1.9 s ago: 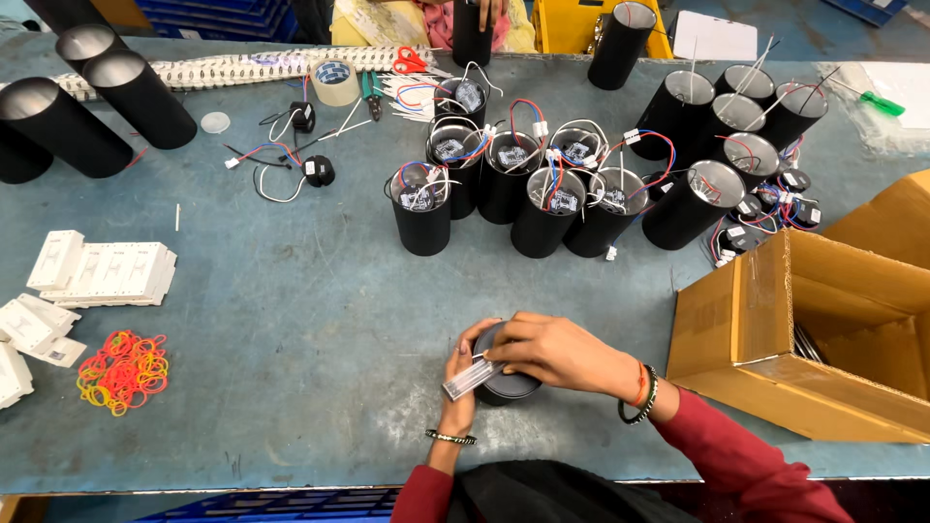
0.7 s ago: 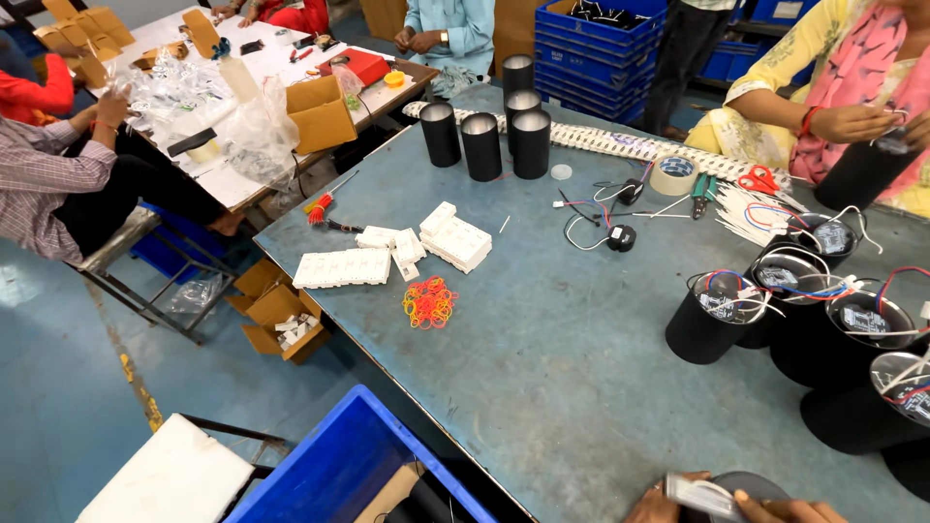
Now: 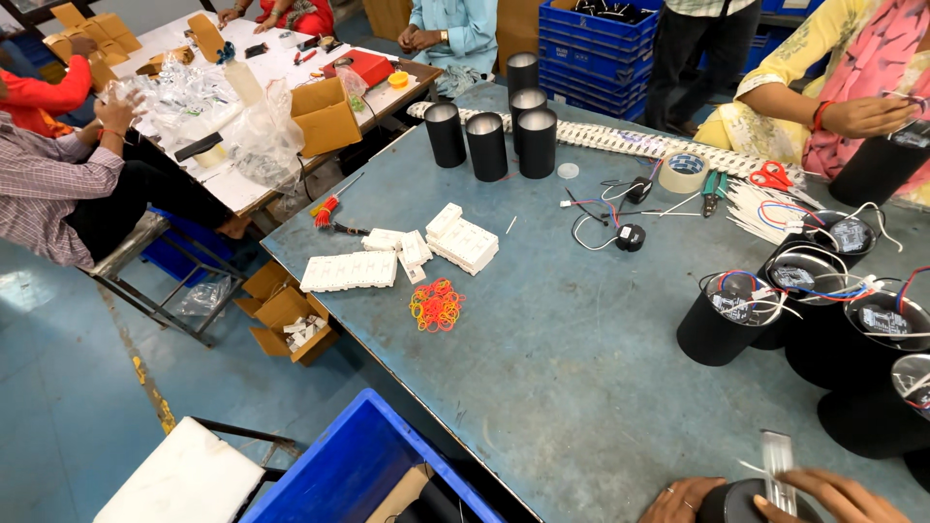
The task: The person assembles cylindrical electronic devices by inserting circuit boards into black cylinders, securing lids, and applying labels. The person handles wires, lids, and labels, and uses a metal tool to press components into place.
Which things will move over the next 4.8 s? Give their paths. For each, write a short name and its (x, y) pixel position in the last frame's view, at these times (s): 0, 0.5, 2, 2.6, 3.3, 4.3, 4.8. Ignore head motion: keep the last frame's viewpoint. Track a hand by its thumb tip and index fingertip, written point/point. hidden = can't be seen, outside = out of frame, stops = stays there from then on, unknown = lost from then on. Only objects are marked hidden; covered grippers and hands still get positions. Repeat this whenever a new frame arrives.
black cylinder with lid and white wire: (743, 506) (745, 509) (744, 503) outside outside (524, 400) (541, 419)
flat metal bar tool: (779, 472) (764, 488) (761, 470) (747, 511) outside hidden hidden
left hand: (711, 507)/(714, 479) (716, 510)/(718, 480) (714, 505)/(717, 475) outside/(718, 481) outside/(737, 472) (558, 413)/(494, 370) (716, 397)/(676, 328)
right hand: (770, 503)/(758, 486) (753, 495)/(750, 466) (753, 496)/(745, 458) outside/(782, 493) outside unknown

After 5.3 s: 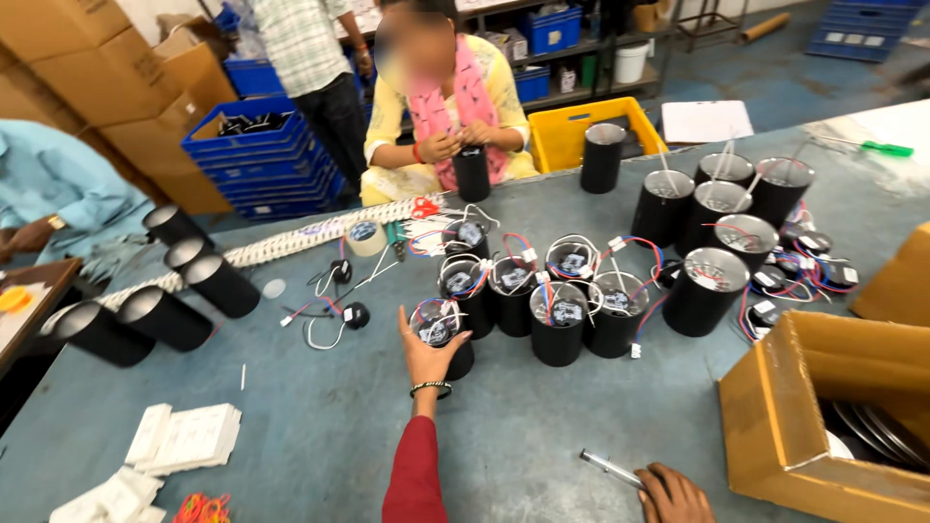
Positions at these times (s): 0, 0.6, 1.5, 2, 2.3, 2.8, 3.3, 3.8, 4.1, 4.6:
black cylinder with circuit and wires: (442, 337) (503, 434) (547, 496) (550, 497) (559, 497) stops
left hand: (466, 334)/(398, 308) (537, 459)/(459, 398) (489, 507)/(492, 491) (511, 498)/(511, 492) (578, 517)/(565, 492) (579, 501)/(566, 482) (582, 504)/(579, 488) (577, 494)/(575, 478) stops
right hand: (633, 481)/(632, 456) (627, 480)/(628, 450) (581, 478)/(574, 458) (597, 497)/(584, 479) (603, 519)/(602, 510) (611, 517)/(613, 516) (602, 504)/(604, 487) (590, 491)/(589, 479) (592, 498)/(589, 482) (598, 495)/(598, 484)

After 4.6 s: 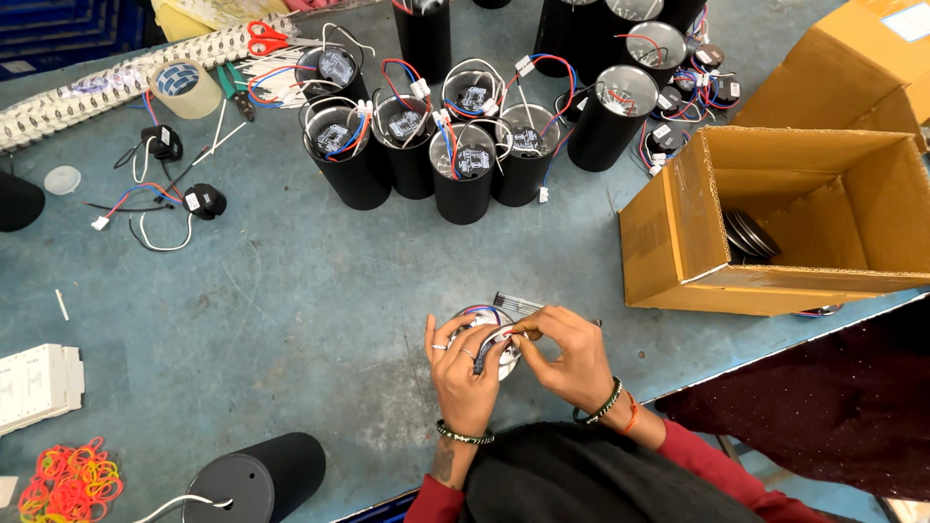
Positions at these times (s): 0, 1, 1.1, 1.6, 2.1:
left hand: (502, 339)/(496, 328) (481, 346)/(472, 331) (454, 346)/(461, 342) (444, 341)/(461, 331) (455, 343)/(465, 327)
right hand: (519, 338)/(518, 328) (519, 346)/(516, 324) (519, 338)/(512, 327) (485, 323)/(481, 317) (465, 320)/(463, 300)

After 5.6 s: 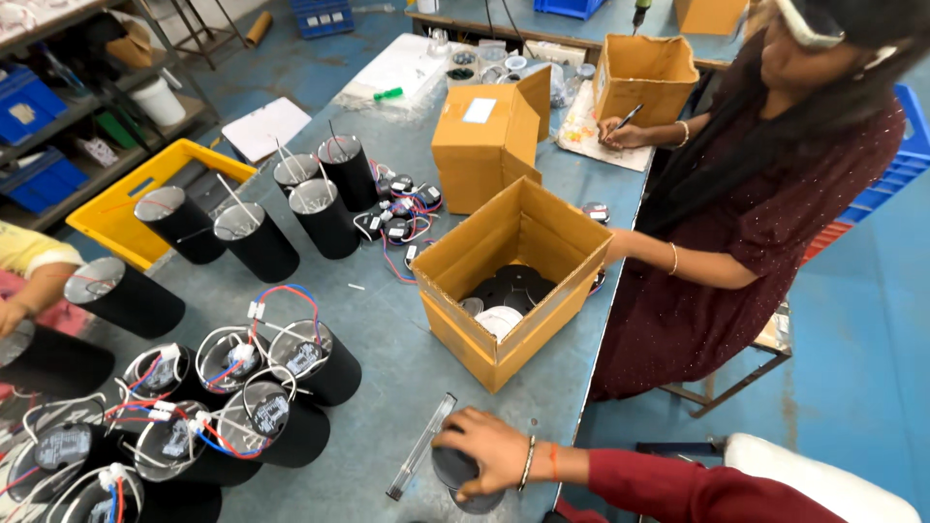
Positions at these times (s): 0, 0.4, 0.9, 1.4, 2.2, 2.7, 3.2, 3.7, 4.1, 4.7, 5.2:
round black lid with holes: (456, 458) (437, 519) outside outside outside outside outside outside outside outside outside
right hand: (462, 502)/(434, 447) (454, 476)/(400, 496) (435, 499)/(386, 519) outside outside outside outside/(356, 522) outside outside outside outside

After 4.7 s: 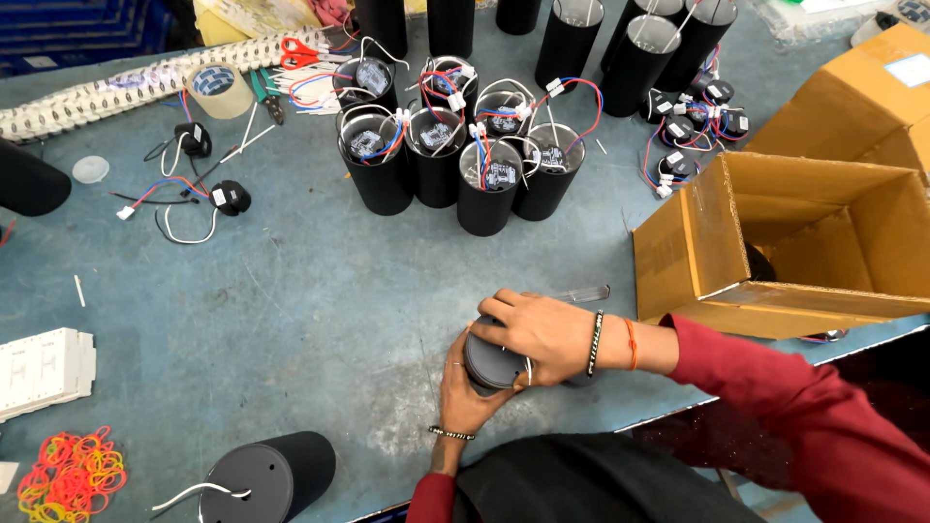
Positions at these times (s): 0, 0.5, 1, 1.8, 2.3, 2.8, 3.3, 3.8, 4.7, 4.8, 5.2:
black cylinder with circuit and wires: (496, 362) (496, 362) (495, 363) (497, 364) (497, 364) (497, 367) (500, 362) (501, 367) (516, 350) stops
round black lid with holes: (498, 352) (496, 353) (495, 354) (500, 355) (498, 354) (499, 356) (508, 351) (508, 356) (534, 358) (528, 356) (519, 346)
left hand: (522, 386)/(466, 326) (523, 385)/(467, 327) (522, 387)/(466, 328) (522, 387)/(468, 328) (522, 387)/(465, 330) (523, 389)/(471, 329) (521, 389)/(472, 330) (526, 392)/(474, 332) (540, 393)/(508, 308) (544, 394)/(502, 308) (523, 390)/(476, 341)
right hand: (526, 388)/(471, 325) (537, 374)/(468, 340) (536, 376)/(470, 334) (531, 382)/(478, 326) (534, 378)/(476, 342) (534, 385)/(471, 347) (515, 392)/(495, 321) (541, 393)/(484, 334) (566, 400)/(509, 326) (562, 397)/(506, 323) (543, 392)/(498, 313)

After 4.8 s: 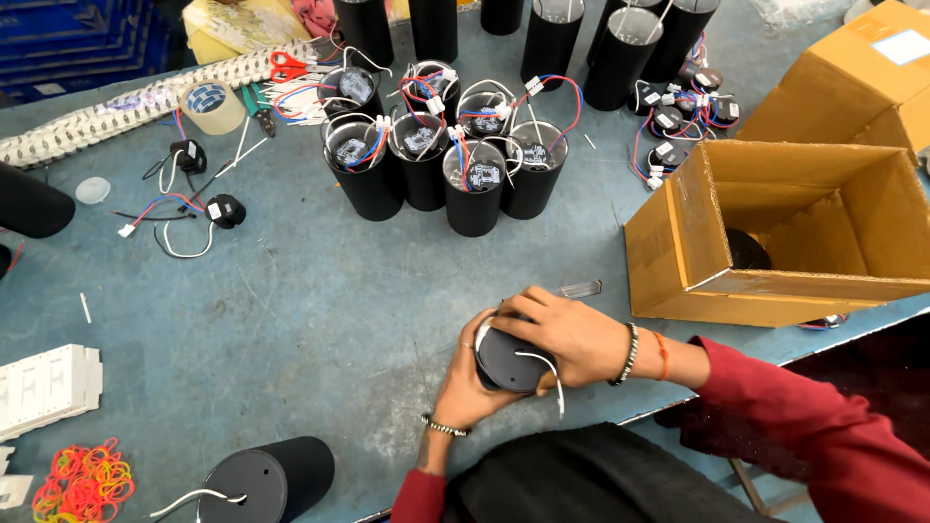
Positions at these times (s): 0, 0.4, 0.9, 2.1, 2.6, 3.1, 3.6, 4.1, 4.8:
black cylinder with circuit and wires: (504, 350) (504, 352) (514, 356) (516, 356) (521, 351) (522, 349) (531, 351) stops
round black lid with holes: (514, 354) (505, 345) (511, 322) (512, 351) (519, 340) (522, 342) (524, 357) (495, 351) hidden
left hand: (534, 392)/(489, 308) (512, 388)/(462, 342) (567, 403)/(552, 359) (475, 355)/(481, 341) (500, 367)/(491, 330) (514, 368)/(528, 332) (525, 358)/(529, 348) (459, 333)/(462, 326) (518, 329)/(521, 321)
right hand: (550, 394)/(491, 323) (530, 390)/(483, 314) (526, 354)/(492, 301) (524, 403)/(502, 305) (529, 388)/(505, 307) (533, 389)/(506, 296) (538, 394)/(506, 287) (528, 384)/(523, 295) (554, 342)/(544, 316)

